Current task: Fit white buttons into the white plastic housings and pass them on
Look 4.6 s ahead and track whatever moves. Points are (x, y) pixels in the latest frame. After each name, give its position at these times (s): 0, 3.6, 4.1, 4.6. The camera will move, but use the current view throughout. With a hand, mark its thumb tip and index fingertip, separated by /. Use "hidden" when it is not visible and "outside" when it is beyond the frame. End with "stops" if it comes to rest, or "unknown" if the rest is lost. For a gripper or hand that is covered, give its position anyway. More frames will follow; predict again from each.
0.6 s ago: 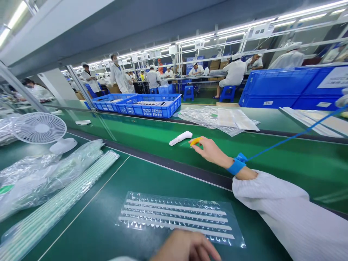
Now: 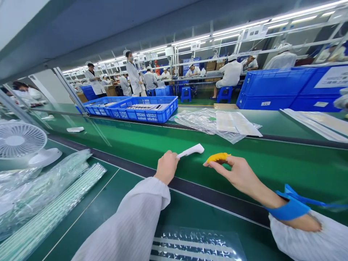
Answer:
white plastic housing: (190, 151) hidden (206, 169) (217, 177)
clear plastic sheet with white button strips: (193, 246) (193, 246) (193, 246) outside

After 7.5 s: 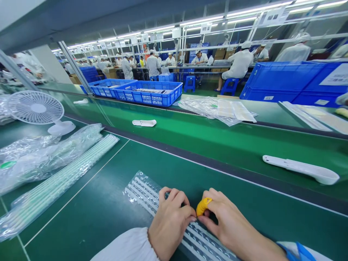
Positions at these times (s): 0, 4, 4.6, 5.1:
white plastic housing: (144, 123) (191, 183) (188, 178) (191, 178)
clear plastic sheet with white button strips: (177, 221) (152, 204) stops
right hand: (202, 212)/(202, 220) (231, 184)/(205, 184) (215, 190)/(207, 173) (213, 189)/(207, 175)

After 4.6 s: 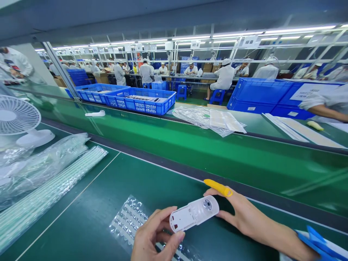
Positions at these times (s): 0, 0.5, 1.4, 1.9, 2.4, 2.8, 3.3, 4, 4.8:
white plastic housing: (194, 213) (198, 213) (189, 230) (212, 154) (237, 167) stops
clear plastic sheet with white button strips: (144, 232) (144, 232) (144, 232) (160, 242) (165, 247) (165, 249) (165, 251) (166, 254) outside
left hand: (181, 226)/(176, 207) (180, 225)/(176, 207) (179, 236)/(186, 225) (190, 245)/(193, 243) (204, 252)/(202, 253) (195, 242)/(198, 251) (196, 236)/(198, 251) (197, 235)/(197, 251) outside/(202, 254)
right hand: (216, 211)/(206, 191) (214, 209)/(206, 193) (220, 214)/(212, 191) (222, 159)/(221, 156) (217, 197)/(214, 194) (209, 244)/(210, 258) (210, 248)/outside (212, 246)/outside (216, 247)/(216, 254)

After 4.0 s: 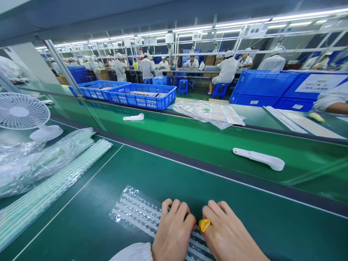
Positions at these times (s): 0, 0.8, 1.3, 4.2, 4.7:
white plastic housing: (134, 117) (134, 117) (134, 117) (188, 190) (170, 188)
clear plastic sheet with white button strips: (166, 227) (169, 233) (164, 230) (177, 222) (177, 222)
left hand: (193, 212)/(193, 225) (202, 229)/(197, 227) (199, 220)/(200, 222) unknown
right hand: (206, 221)/(211, 240) (209, 222)/(208, 227) (206, 200)/(206, 204) (177, 158)/(179, 163) (199, 171)/(212, 185)

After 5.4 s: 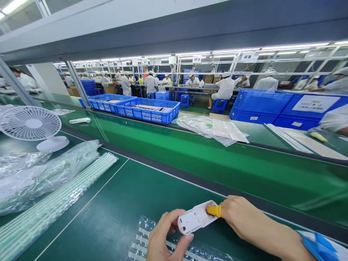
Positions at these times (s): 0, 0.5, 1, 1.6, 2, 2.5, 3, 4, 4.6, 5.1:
white plastic housing: (198, 217) (198, 218) (200, 217) (198, 216) (200, 219) (196, 221) (181, 239) (301, 194) stops
clear plastic sheet with white button strips: (179, 250) (179, 250) (179, 250) (179, 250) (179, 250) (179, 250) (179, 250) outside outside (204, 252)
left hand: (190, 229)/(184, 212) (190, 229)/(184, 212) (186, 228)/(184, 211) (186, 226)/(181, 209) (162, 209)/(162, 199) (173, 218)/(176, 213) (171, 215)/(172, 215) (188, 242)/(192, 239) (171, 229)/(173, 235) (167, 217)/(172, 221)
right hand: (222, 208)/(221, 221) (225, 208)/(224, 220) (216, 213)/(208, 203) (216, 215)/(209, 202) (217, 218)/(212, 204) (220, 220)/(216, 203) (223, 235)/(220, 200) (222, 179)/(219, 182) (220, 230)/(215, 235) (218, 235)/(211, 242)

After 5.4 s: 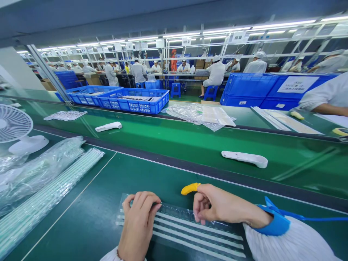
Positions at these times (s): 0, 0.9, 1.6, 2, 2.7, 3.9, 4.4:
white plastic housing: (109, 126) (109, 126) (109, 126) (109, 126) (109, 126) (161, 134) (125, 165)
clear plastic sheet with white button strips: (179, 231) (177, 216) (174, 228) (169, 234) (169, 238) (172, 195) (172, 195)
left hand: (155, 202)/(161, 204) (134, 186)/(135, 181) (155, 192)/(157, 193) (160, 199)/(163, 202) (165, 205)/(167, 211) (154, 144)/(153, 137) (114, 175)/(114, 173)
right hand: (205, 217)/(196, 211) (202, 214)/(200, 210) (204, 198)/(205, 198) (166, 195)/(161, 201) (173, 202)/(167, 211) unknown

